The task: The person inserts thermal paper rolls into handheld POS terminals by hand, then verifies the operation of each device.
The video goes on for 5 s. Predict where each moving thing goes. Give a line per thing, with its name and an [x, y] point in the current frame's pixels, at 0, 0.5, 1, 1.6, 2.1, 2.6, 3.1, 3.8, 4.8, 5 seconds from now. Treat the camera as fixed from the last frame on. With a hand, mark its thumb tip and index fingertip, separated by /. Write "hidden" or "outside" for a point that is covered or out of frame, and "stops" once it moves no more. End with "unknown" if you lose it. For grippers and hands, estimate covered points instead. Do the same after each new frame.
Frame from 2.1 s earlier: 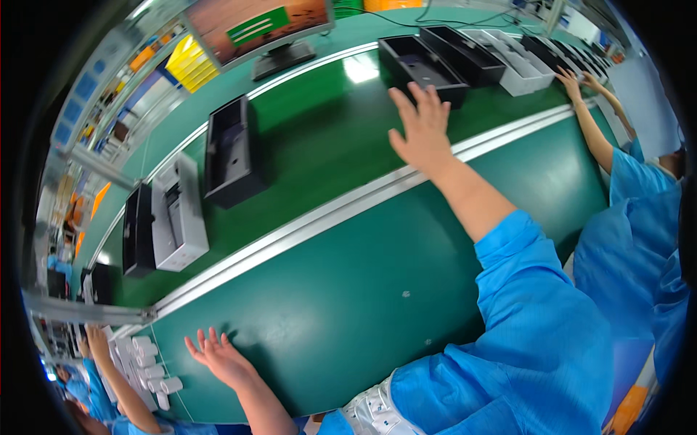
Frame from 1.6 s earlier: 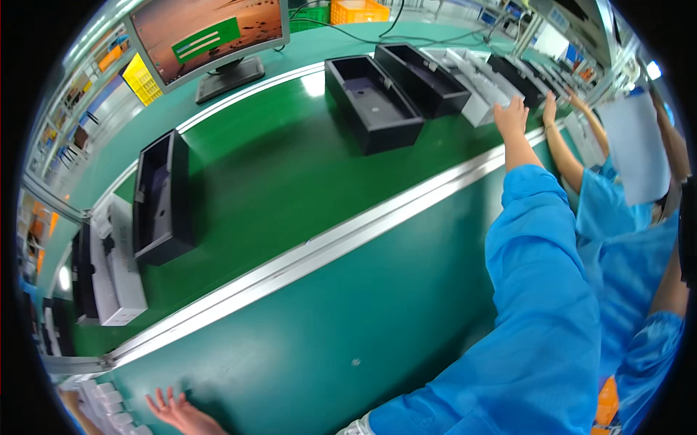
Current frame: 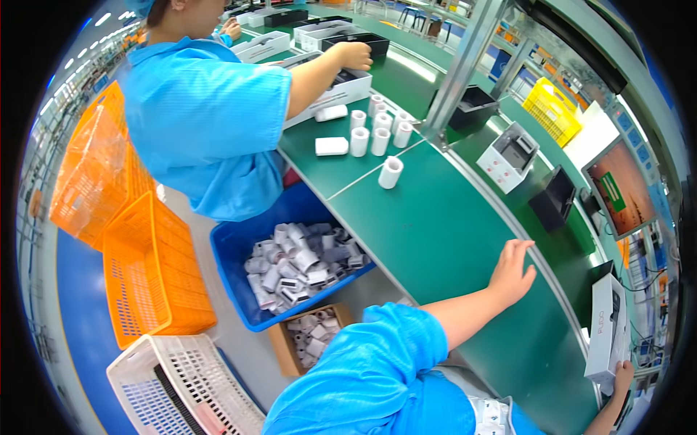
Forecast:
white box with POS terminal: [604, 328] [521, 326] [525, 333] [505, 326] [505, 328] [509, 335] [520, 336] [508, 340] stops
white box with POS terminal: [620, 326] [563, 331] [556, 352] [550, 347] [544, 352] [545, 357] [541, 354] [537, 350] stops
white thermal paper roll: [390, 172] [390, 172] [390, 172] [390, 172] [390, 172] [390, 172] [390, 172] [390, 172] [372, 168] [429, 171]
left hand: [529, 267]/[528, 241] [528, 258]/[525, 228] [548, 265]/[561, 252] [519, 292]/[525, 291] [520, 293]/[527, 287] [520, 294]/[530, 289] [531, 273]/[549, 280] [518, 270]/[539, 265] [376, 181]/[352, 150] [433, 182]/[423, 169]
right hand: [620, 368]/[624, 372] [539, 365]/[545, 367] [559, 315]/[559, 301] [547, 312]/[541, 310] [547, 309]/[537, 305] [556, 309]/[550, 306] [555, 317]/[555, 298] [565, 306]/[558, 299] [589, 296]/[594, 286] [595, 302]/[602, 291]

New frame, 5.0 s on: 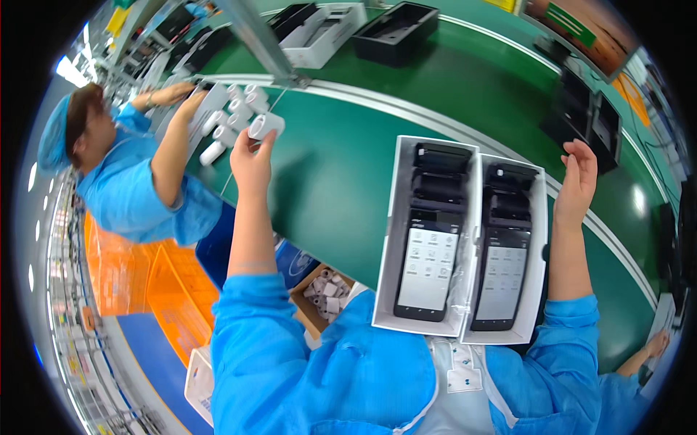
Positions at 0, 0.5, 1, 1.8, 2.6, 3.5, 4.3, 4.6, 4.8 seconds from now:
white thermal paper roll: [265, 126] [533, 198] [509, 203] [519, 213] hidden [523, 230] stops
white thermal paper roll: hidden hidden hidden [222, 158] [222, 158] [240, 155] [473, 306] [475, 292] [465, 183]
left hand: [272, 132]/[263, 127] [498, 216]/[528, 162] [500, 177]/[512, 163] [503, 200]/[505, 197] [491, 215]/[499, 213] [251, 155]/[233, 140] [466, 329]/[496, 244] [461, 322]/[485, 213] [385, 95]/[348, 55]
right hand: [568, 156]/[571, 139] [532, 215]/[536, 190] [512, 210]/[514, 197] [526, 226]/[526, 205] [523, 232]/[520, 197] [525, 227]/[524, 198] [476, 302]/[489, 307] [490, 292]/[493, 295] [482, 194]/[481, 171]

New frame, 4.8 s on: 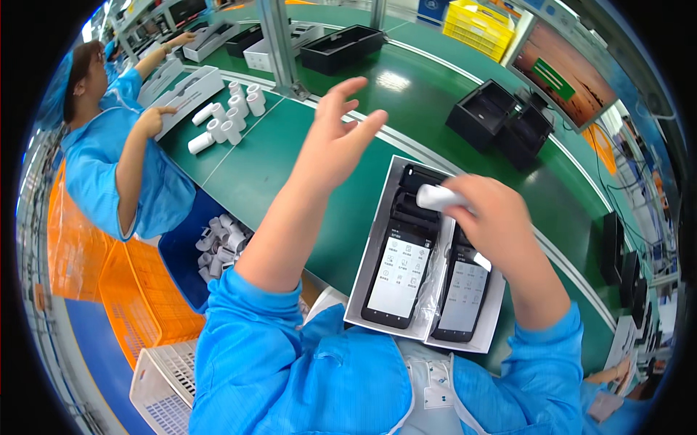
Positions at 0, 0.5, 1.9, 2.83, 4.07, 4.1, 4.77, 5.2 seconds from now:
white box with POS terminal: [404, 248] [405, 259] [415, 246] [415, 246] [415, 246] [415, 246] [416, 246] [471, 186]
white box with POS terminal: [470, 281] [470, 281] [470, 281] [470, 281] [470, 281] [470, 281] [480, 266] [528, 220]
white thermal paper roll: [482, 260] [482, 260] [482, 260] [482, 260] [482, 260] [482, 260] [494, 231] [546, 185]
white thermal paper roll: [438, 198] [418, 209] [433, 196] [433, 196] [433, 196] [433, 196] [434, 205] [499, 143]
left hand: [383, 117]/[358, 78] [405, 173]/[413, 167] [365, 253]/[389, 239] [387, 275]/[412, 264] [355, 260]/[383, 234] [353, 253]/[380, 221] [383, 276]/[385, 219] [441, 194]/[448, 145]
right hand: [449, 210]/[451, 190] [423, 215]/[424, 204] [509, 283]/[544, 250] [474, 329]/[479, 322] [486, 320]/[481, 327] [487, 319]/[481, 325] [517, 276]/[514, 237] [555, 229]/[556, 208]

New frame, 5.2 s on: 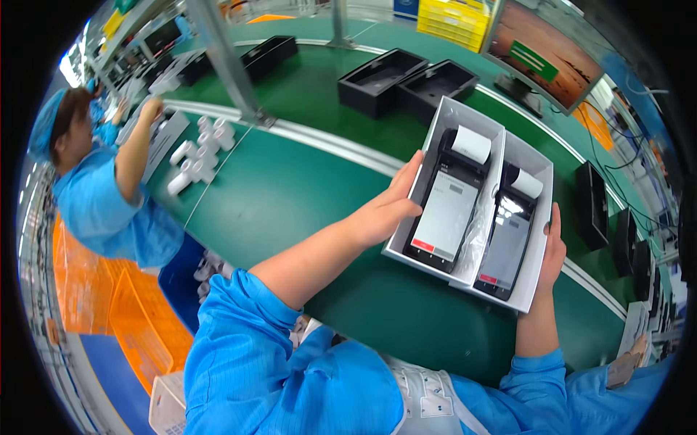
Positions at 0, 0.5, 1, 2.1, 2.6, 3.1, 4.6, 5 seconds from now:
white box with POS terminal: [449, 194] [497, 139] [494, 132] stops
white box with POS terminal: [513, 223] [539, 161] stops
white thermal paper roll: [527, 184] [545, 133] [537, 136] [537, 136] hidden hidden hidden hidden
white thermal paper roll: [472, 145] [509, 108] [501, 112] [501, 112] hidden hidden hidden hidden
left hand: [411, 211]/[417, 155] [476, 139]/[477, 114] [461, 157]/[467, 134] [469, 289]/[480, 281] [489, 278]/[495, 274] [494, 285]/[500, 280] [494, 292]/[504, 286] [502, 291]/[511, 285]
right hand: [545, 227]/[545, 203] [562, 161]/[553, 145] [558, 200]/[571, 180] [517, 394]/[536, 391] [646, 341]/[649, 337] [592, 362]/[596, 360] [603, 401]/[610, 401] [598, 408]/[606, 409]

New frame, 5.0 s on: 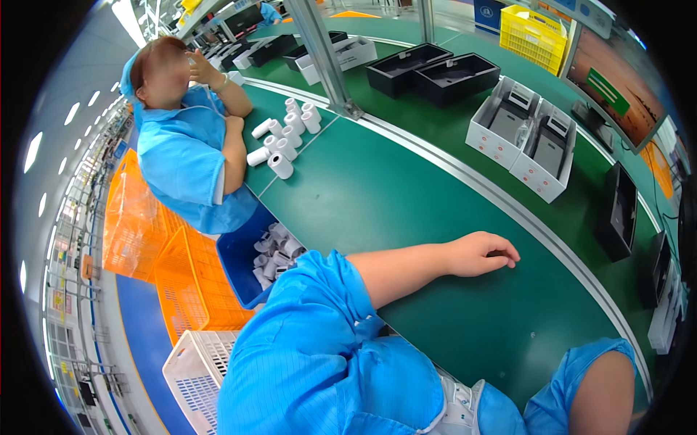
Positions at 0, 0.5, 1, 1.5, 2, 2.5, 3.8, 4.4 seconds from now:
white box with POS terminal: [661, 323] [661, 323] [661, 323] [661, 323] [661, 323] [661, 323] [658, 304] hidden
left hand: [501, 258]/[512, 257] [383, 119]/[365, 103] [508, 276]/[519, 268] [498, 252]/[514, 239] [337, 347]/[484, 332] [515, 277]/[534, 243] [467, 220]/[476, 207] [358, 392]/[436, 336]

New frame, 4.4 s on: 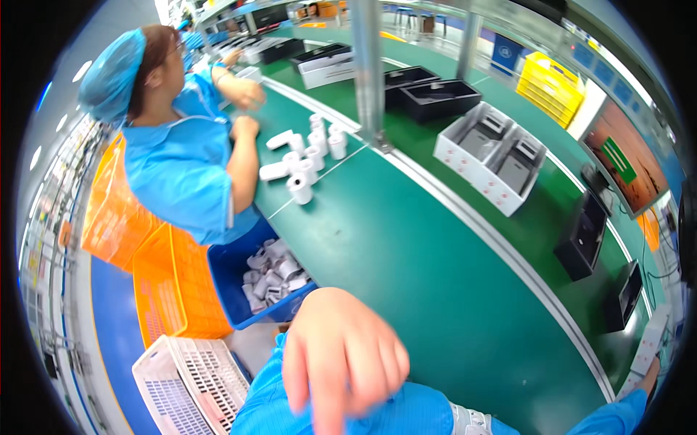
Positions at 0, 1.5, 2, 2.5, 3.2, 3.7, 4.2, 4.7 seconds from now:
white box with POS terminal: [645, 350] [461, 350] [455, 338] [458, 343] [459, 343] [462, 346] [460, 351] [480, 378]
white box with POS terminal: [657, 346] [526, 367] [526, 355] [527, 352] [525, 354] [526, 357] [525, 363] [529, 362]
left hand: [339, 347]/[404, 297] [450, 323]/[476, 292] [486, 300]/[486, 299] [483, 300]/[485, 303] [487, 305]/[492, 306] [487, 304]/[491, 309] [488, 313]/[494, 310] [500, 294]/[516, 279]
right hand: [648, 313]/[650, 313] [519, 349]/[535, 334] [516, 307]/[514, 302] [515, 317]/[515, 311] [524, 323]/[515, 318] [532, 317]/[517, 316] [530, 321]/[520, 321] [527, 314]/[516, 311]

